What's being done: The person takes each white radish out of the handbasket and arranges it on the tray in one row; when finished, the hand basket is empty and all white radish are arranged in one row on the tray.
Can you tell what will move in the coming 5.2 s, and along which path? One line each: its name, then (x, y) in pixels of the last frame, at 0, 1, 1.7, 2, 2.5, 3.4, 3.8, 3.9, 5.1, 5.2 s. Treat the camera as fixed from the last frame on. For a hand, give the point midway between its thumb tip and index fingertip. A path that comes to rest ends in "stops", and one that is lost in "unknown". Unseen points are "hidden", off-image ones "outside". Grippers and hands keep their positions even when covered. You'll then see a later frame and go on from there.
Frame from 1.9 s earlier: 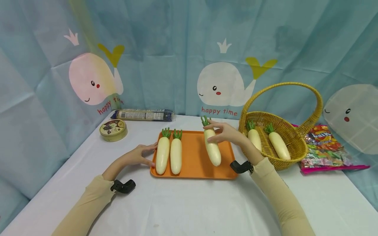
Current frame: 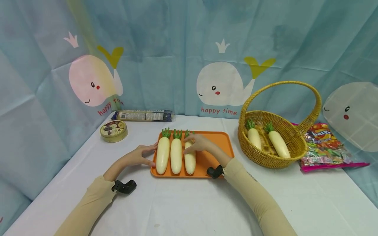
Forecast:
right hand: (179, 147) (182, 142) (213, 126) (234, 119) (257, 120) (252, 120) (248, 127) (247, 128) (245, 134) (246, 134)

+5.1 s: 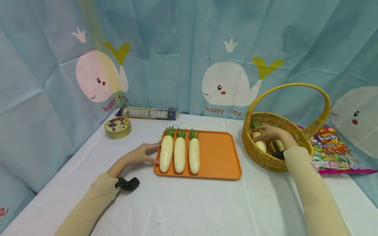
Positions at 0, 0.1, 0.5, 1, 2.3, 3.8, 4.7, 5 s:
white radish with green leaves: (259, 141) (259, 140) (261, 137) (267, 131) (262, 148) (213, 152) (210, 154) (210, 155)
right hand: (250, 136) (251, 135) (254, 130) (261, 121) (257, 136) (205, 142) (201, 145) (200, 146)

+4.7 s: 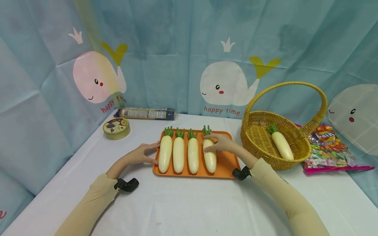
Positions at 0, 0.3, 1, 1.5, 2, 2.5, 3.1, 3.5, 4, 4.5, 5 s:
right hand: (200, 144) (199, 146) (199, 145) (204, 143) (224, 131) (251, 116) (262, 109) (264, 113) (267, 126) (266, 136) (267, 138)

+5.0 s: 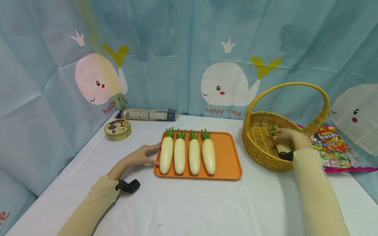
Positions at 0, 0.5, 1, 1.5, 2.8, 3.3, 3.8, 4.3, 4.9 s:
white radish with green leaves: (282, 144) (279, 145) (275, 143) (274, 135) (274, 139) (273, 150) (264, 159) (246, 155) (234, 150)
right hand: (268, 139) (267, 138) (266, 133) (267, 126) (266, 125) (264, 136) (254, 146) (235, 143) (223, 139)

